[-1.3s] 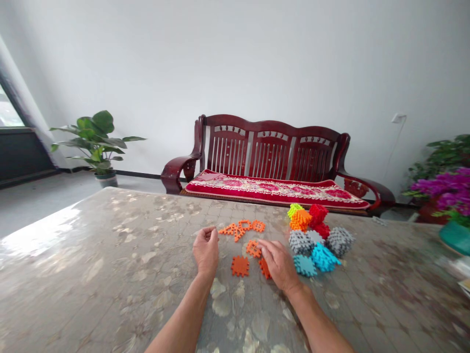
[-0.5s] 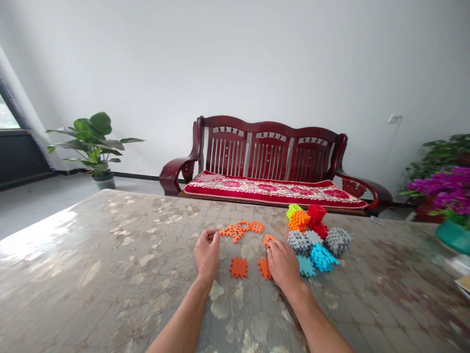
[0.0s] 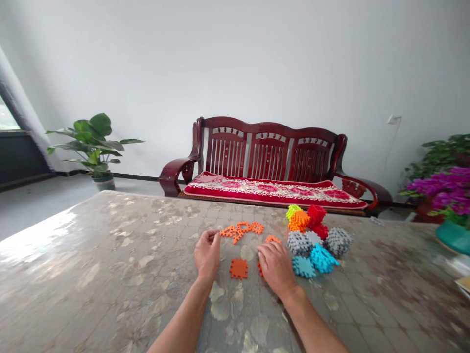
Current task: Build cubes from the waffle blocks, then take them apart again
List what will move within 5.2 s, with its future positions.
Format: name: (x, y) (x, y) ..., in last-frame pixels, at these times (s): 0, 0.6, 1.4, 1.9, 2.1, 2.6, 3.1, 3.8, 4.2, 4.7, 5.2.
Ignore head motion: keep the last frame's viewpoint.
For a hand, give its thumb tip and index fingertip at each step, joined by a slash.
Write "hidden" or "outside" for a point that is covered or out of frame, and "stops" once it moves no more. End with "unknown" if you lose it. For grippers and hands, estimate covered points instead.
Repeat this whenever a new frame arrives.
left hand: (219, 235)/(219, 234) (220, 235)/(220, 235) (223, 236)/(222, 236) (222, 236)/(222, 236) (223, 236)/(222, 236) (224, 237)/(223, 237) (224, 237)/(223, 237) (222, 240)/(225, 239) stops
right hand: (263, 252)/(257, 251) (260, 254)/(254, 255) (257, 255)/(251, 258) (257, 256)/(251, 258) (257, 256)/(251, 258) (258, 255)/(250, 257) (257, 256)/(251, 257) (259, 256)/(251, 257) (262, 244)/(254, 234) (260, 233)/(255, 224) (260, 235)/(257, 226)

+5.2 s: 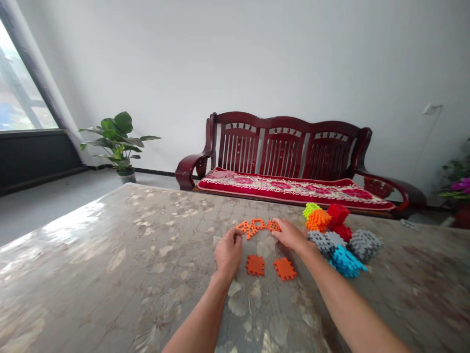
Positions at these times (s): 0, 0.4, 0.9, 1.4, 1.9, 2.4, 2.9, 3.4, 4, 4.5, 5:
orange open-center waffle block: (274, 227) (279, 224) (290, 235) (276, 239) (270, 242) (287, 227) (288, 237) (290, 240) hidden hidden (293, 242)
orange open-center waffle block: (258, 225) (258, 225) (258, 225) (258, 225) (258, 225) (258, 225) (258, 225) (258, 225) (258, 224) (260, 227) (291, 231)
right hand: (275, 232)/(272, 222) (281, 230)/(279, 214) (292, 240)/(288, 224) (280, 234)/(272, 232) (268, 248)/(268, 236) (285, 233)/(283, 216) (289, 245)/(286, 229) (296, 246)/(283, 230) (268, 234)/(258, 219) (263, 233)/(257, 223) (295, 234)/(289, 216)

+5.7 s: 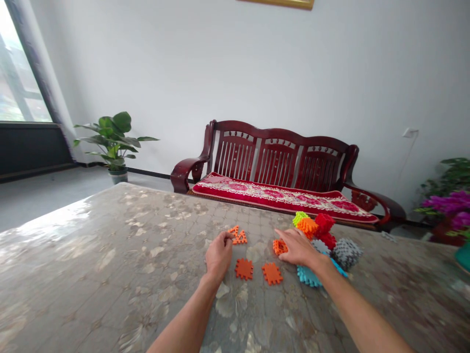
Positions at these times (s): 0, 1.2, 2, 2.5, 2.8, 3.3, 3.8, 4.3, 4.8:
bunch of orange perforated waffle blocks: (238, 235) (239, 242) (246, 240) (246, 239) (248, 242) (245, 245) (245, 246) (251, 241) (280, 245)
left hand: (229, 240)/(233, 239) (228, 246)/(232, 240) (235, 247)/(242, 244) (241, 252)/(244, 246) (238, 251)/(244, 249) (236, 249)/(240, 247) (236, 249)/(239, 246) stops
right hand: (281, 255)/(274, 231) (247, 250)/(242, 244) (249, 249)/(244, 236) (251, 241)/(247, 238) (256, 238)/(249, 239) (250, 246)/(246, 244) (250, 245)/(248, 244) (258, 242)/(257, 241) (290, 245)/(287, 245)

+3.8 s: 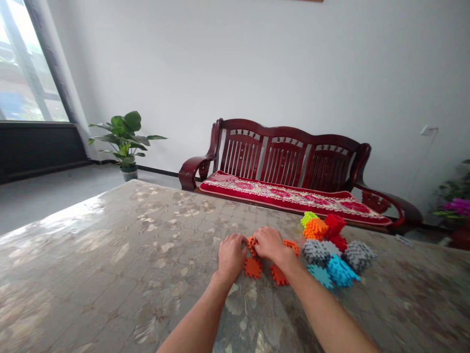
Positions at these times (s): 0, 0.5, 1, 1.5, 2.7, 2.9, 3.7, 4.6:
bunch of orange perforated waffle blocks: (253, 245) (259, 240) (288, 245) (288, 245) (292, 246) stops
solid orange waffle block: (253, 268) (253, 268) (253, 268) (253, 268) (253, 268) (253, 268) (264, 261) (267, 259)
solid orange waffle block: (280, 275) (280, 275) (280, 275) (280, 275) (279, 271) (278, 271) (275, 264) (270, 265)
left hand: (243, 247)/(246, 245) (241, 246)/(245, 242) (240, 246)/(245, 241) (240, 246)/(245, 242) (239, 247)/(245, 244) (246, 252)/(248, 246) (255, 262)/(257, 252) (261, 259)/(260, 250)
right hand: (257, 244)/(255, 242) (265, 241)/(264, 240) (298, 246)/(296, 246) (297, 247)/(295, 247) (279, 281)/(275, 263) (277, 279)/(275, 260) (276, 273)/(279, 250) (277, 279)/(270, 256)

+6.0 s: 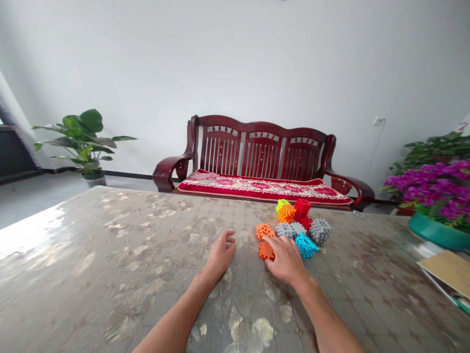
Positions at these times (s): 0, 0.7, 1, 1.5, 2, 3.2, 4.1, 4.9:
right hand: (271, 258)/(262, 239) (246, 267)/(241, 270) (243, 264)/(237, 265) (243, 263)/(237, 263) (243, 263)/(238, 262) (244, 262)/(238, 261) (245, 261)/(238, 261) (246, 262)/(240, 265)

